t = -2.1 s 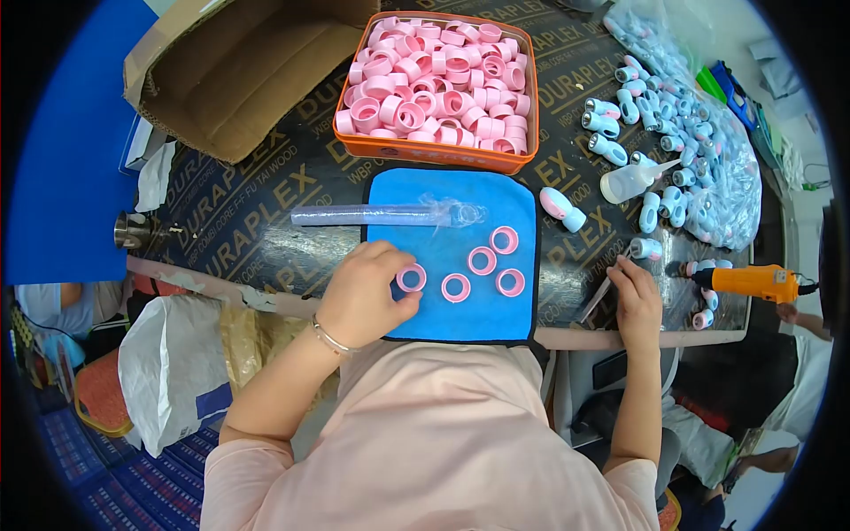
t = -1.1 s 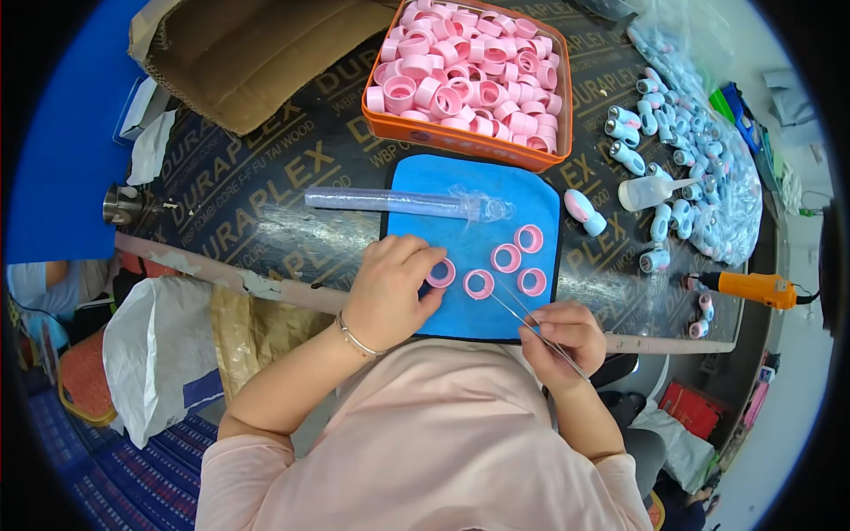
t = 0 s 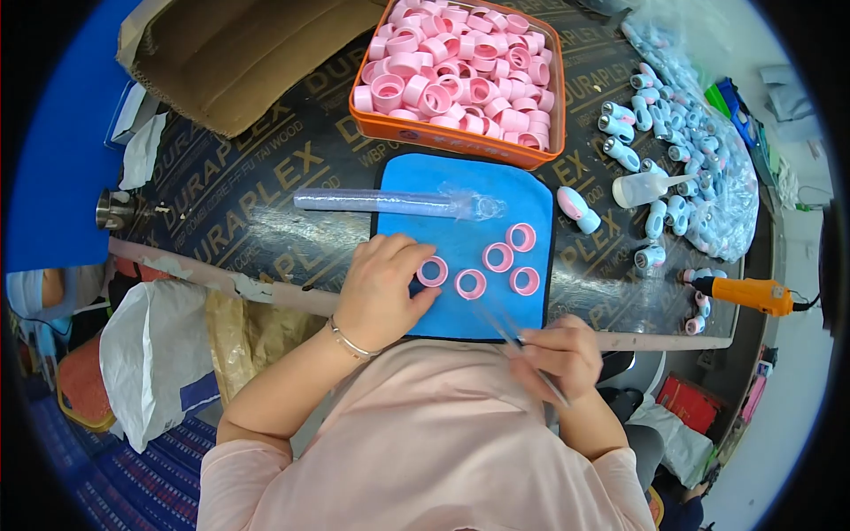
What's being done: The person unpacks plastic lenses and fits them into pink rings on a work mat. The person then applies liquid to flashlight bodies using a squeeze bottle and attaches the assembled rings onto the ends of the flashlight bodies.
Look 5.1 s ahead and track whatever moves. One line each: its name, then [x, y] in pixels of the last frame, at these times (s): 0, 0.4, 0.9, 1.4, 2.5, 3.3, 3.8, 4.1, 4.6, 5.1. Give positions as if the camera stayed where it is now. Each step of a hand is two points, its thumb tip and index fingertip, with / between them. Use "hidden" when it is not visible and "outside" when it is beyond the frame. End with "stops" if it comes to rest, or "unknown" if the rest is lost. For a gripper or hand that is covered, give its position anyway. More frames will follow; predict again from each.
metal tweezers: [526, 356] [591, 321] [577, 326] [578, 325] [577, 275] [580, 271] [580, 290] [591, 293] [620, 295] [627, 274]
left hand: [429, 293]/[432, 255] [446, 304]/[454, 249] [514, 312]/[536, 262] [517, 299]/[529, 269] [517, 258]/[527, 223] [512, 248]/[529, 222] [477, 272]/[494, 230] [470, 280]/[486, 231] [428, 307]/[453, 253] [464, 282]/[488, 230]
right hand: [512, 344]/[529, 352] [572, 321]/[592, 320] [556, 325]/[575, 328] [555, 320]/[572, 322] [551, 273]/[569, 272] [553, 276]/[570, 268] [554, 296]/[575, 292] [561, 296]/[584, 290] [612, 310]/[616, 302] [643, 281]/[643, 268]

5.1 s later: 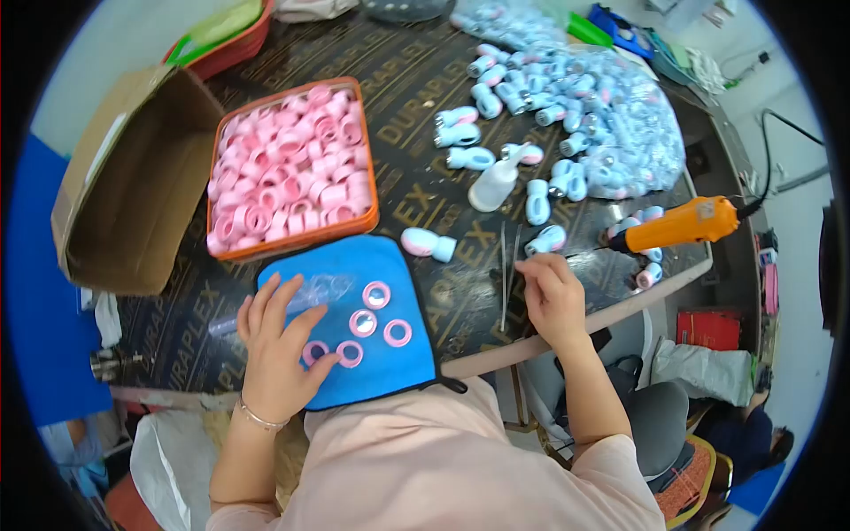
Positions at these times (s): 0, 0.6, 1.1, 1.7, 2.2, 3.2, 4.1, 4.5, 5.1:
translucent squeeze bottle: [494, 185] [494, 185] [494, 185] [492, 181] [486, 278] [473, 358] [460, 367] [470, 366] [545, 238]
blue and pink flashlight body: [522, 154] [524, 153] [399, 334] [365, 347] [373, 336] [367, 364] [368, 368] [372, 371] [361, 363]
left hand: [328, 358]/[319, 314] [347, 359]/[337, 319] [408, 343]/[410, 304] [362, 362]/[371, 327] [369, 349]/[372, 313] [367, 372]/[374, 348] [368, 377]/[378, 356] [365, 375]/[382, 355] [351, 376]/[363, 333]
right hand: [533, 277]/[523, 266] [531, 163]/[534, 141] [405, 354]/[408, 322] [475, 200]/[500, 173] [503, 317]/[507, 231] [488, 398]/[500, 320] [477, 398]/[482, 335] [484, 397]/[494, 333] [544, 291]/[534, 212]

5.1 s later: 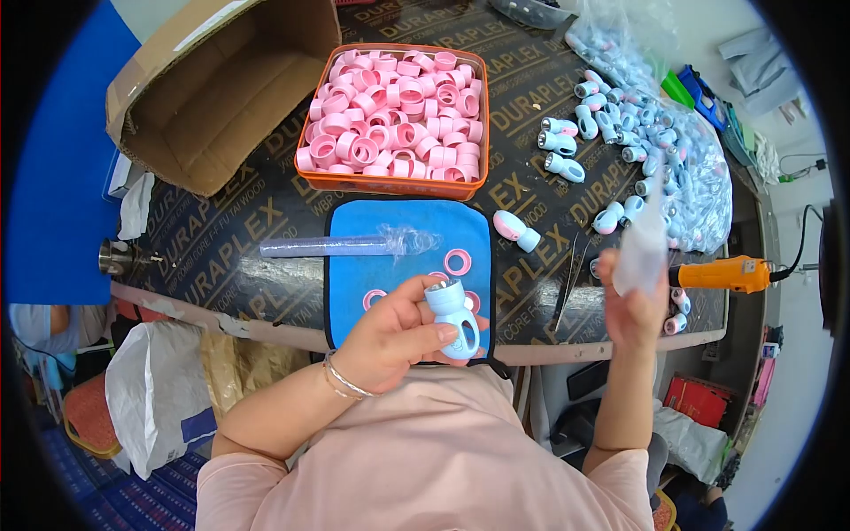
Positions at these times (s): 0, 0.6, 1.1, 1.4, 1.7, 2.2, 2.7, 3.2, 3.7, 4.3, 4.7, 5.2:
translucent squeeze bottle: [643, 252] [557, 185] stops
blue and pink flashlight body: [453, 320] [442, 290] [478, 291] [502, 263] [477, 260] [470, 263] [462, 264] [457, 262] [458, 267] [458, 267] [471, 264] [471, 264]
left hand: [447, 329]/[464, 291] [439, 306]/[434, 270] [473, 308]/[471, 273] [417, 303]/[419, 265] [453, 288]/[454, 248] [455, 282]/[453, 251] [457, 279]/[450, 257] [440, 288]/[444, 250] [375, 241]/[385, 198] [362, 258]/[373, 219] [382, 285]/[393, 245] [412, 306]/[427, 265]
right hand: [633, 295]/[628, 231] [533, 203]/[555, 175] [459, 337]/[488, 265] [495, 285]/[504, 246] [474, 282]/[484, 244] [471, 283]/[475, 250] [463, 287]/[471, 256] [466, 281]/[467, 254] [469, 286]/[462, 256] [464, 287]/[465, 255] [467, 279]/[480, 213] [503, 250]/[524, 202]

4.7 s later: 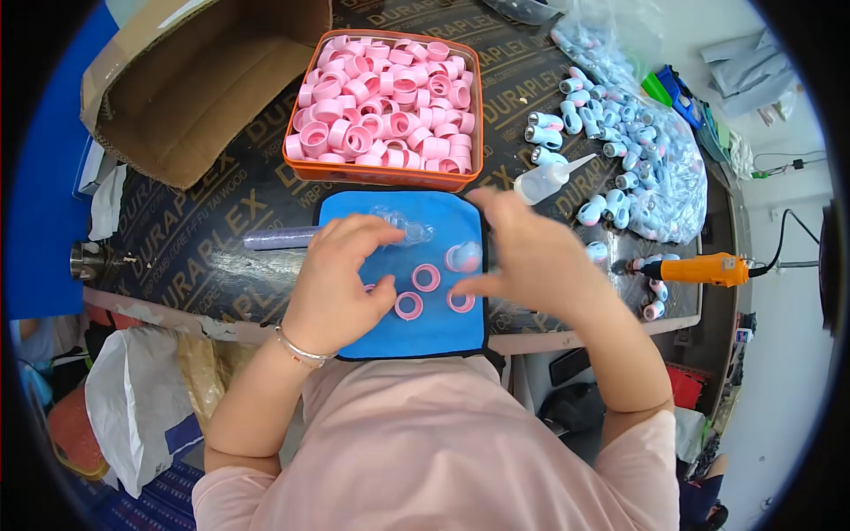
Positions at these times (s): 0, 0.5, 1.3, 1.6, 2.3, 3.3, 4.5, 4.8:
translucent squeeze bottle: [543, 182] [543, 182] [543, 182] [541, 173] [614, 288] [606, 291] [610, 298] [601, 295]
blue and pink flashlight body: [506, 220] [506, 222] [476, 245] [466, 247] [452, 268] [453, 277] [450, 282] [441, 283]
left hand: [384, 280]/[396, 239] [412, 300]/[427, 258] [497, 275]/[489, 231] [494, 272]/[484, 233] [483, 291]/[463, 248] [479, 288]/[471, 264] [459, 283]/[480, 264] [428, 275]/[477, 273]
right hand: [468, 272]/[483, 206] [496, 242]/[517, 195] [541, 239]/[589, 194] [519, 190]/[548, 166] [611, 311]/[612, 255] [603, 320]/[604, 268] [600, 323]/[609, 276] [590, 319]/[605, 271]

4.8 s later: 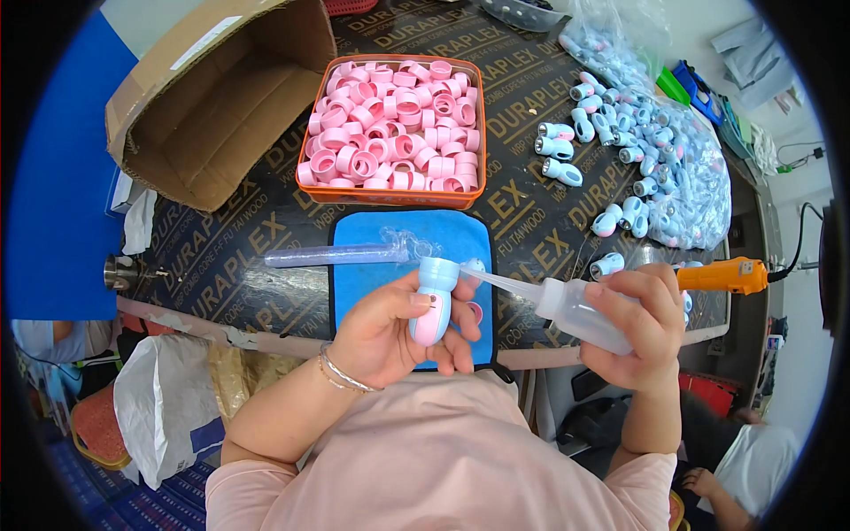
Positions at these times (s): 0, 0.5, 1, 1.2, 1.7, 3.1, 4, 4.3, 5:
translucent squeeze bottle: [587, 312] [563, 230] [561, 285] [566, 288] [566, 293] [536, 207] stops
blue and pink flashlight body: [432, 300] [426, 303] [420, 289] [418, 289] [418, 289] [471, 263] [429, 300] [424, 295] [417, 294]
left hand: [412, 293]/[467, 290] [413, 308]/[458, 286] [427, 304]/[441, 258] [422, 304]/[437, 254] [418, 307]/[436, 252] [436, 337]/[415, 279] [424, 307]/[420, 288] stops
right hand: [586, 336]/[595, 286] [550, 257]/[566, 213] [566, 298]/[575, 260] [571, 303]/[574, 270] [574, 308]/[571, 277] [470, 287]/[480, 247] [442, 323]/[434, 288] [443, 321]/[433, 288] [434, 308]/[432, 292]

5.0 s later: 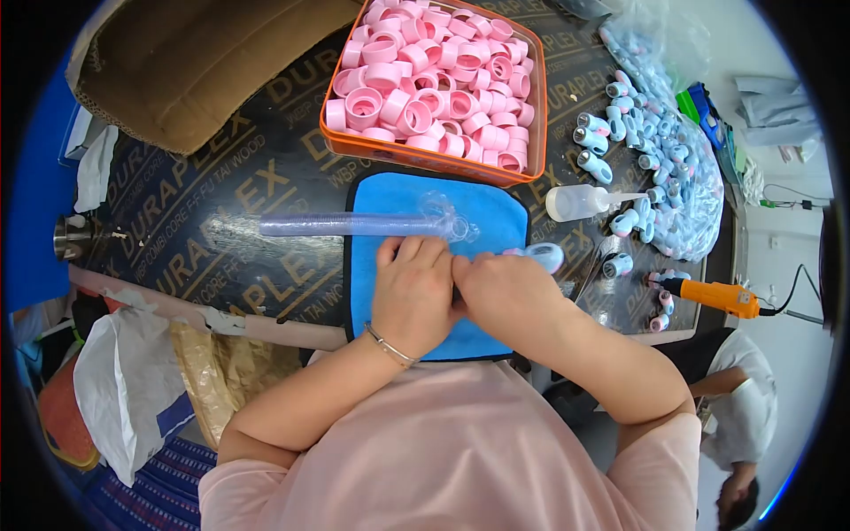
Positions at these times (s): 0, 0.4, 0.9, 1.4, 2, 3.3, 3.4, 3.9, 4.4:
blue and pink flashlight body: [537, 258] [537, 258] [537, 258] [537, 258] [588, 273] [577, 283] [577, 283] [573, 279] [569, 286]
blue and pink flashlight body: [464, 284] [457, 282] [465, 291] [598, 260] [611, 228] [591, 268] [589, 269] [586, 260] [590, 266]
pink plastic ring: hidden hidden hidden hidden hidden [448, 300] [454, 298] [462, 292] [467, 294]
pink plastic ring: [440, 309] [440, 309] [440, 309] [440, 309] [440, 309] [474, 295] [477, 292] [487, 284] [493, 286]
pink plastic ring: hidden hidden hidden [587, 252] [600, 219] [580, 263] [579, 264] [574, 256] [577, 263]
pink plastic ring: [514, 255] [514, 255] [514, 255] [514, 255] [592, 280] [577, 285] [577, 285] [565, 280] [557, 280]
left hand: [457, 294]/[453, 271] [448, 319]/[443, 255] [445, 331]/[441, 271] [456, 334]/[465, 268] [450, 334]/[466, 274] [465, 319]/[474, 281] [470, 316]/[478, 279] [481, 307]/[484, 270] [470, 327]/[477, 263]
right hand: [471, 297]/[471, 279] [475, 298]/[475, 273] [475, 298]/[473, 267] [587, 274]/[606, 251] [567, 282]/[576, 249] [580, 281]/[590, 250] [572, 287]/[587, 250] [567, 294]/[586, 240] [591, 279]/[589, 244]

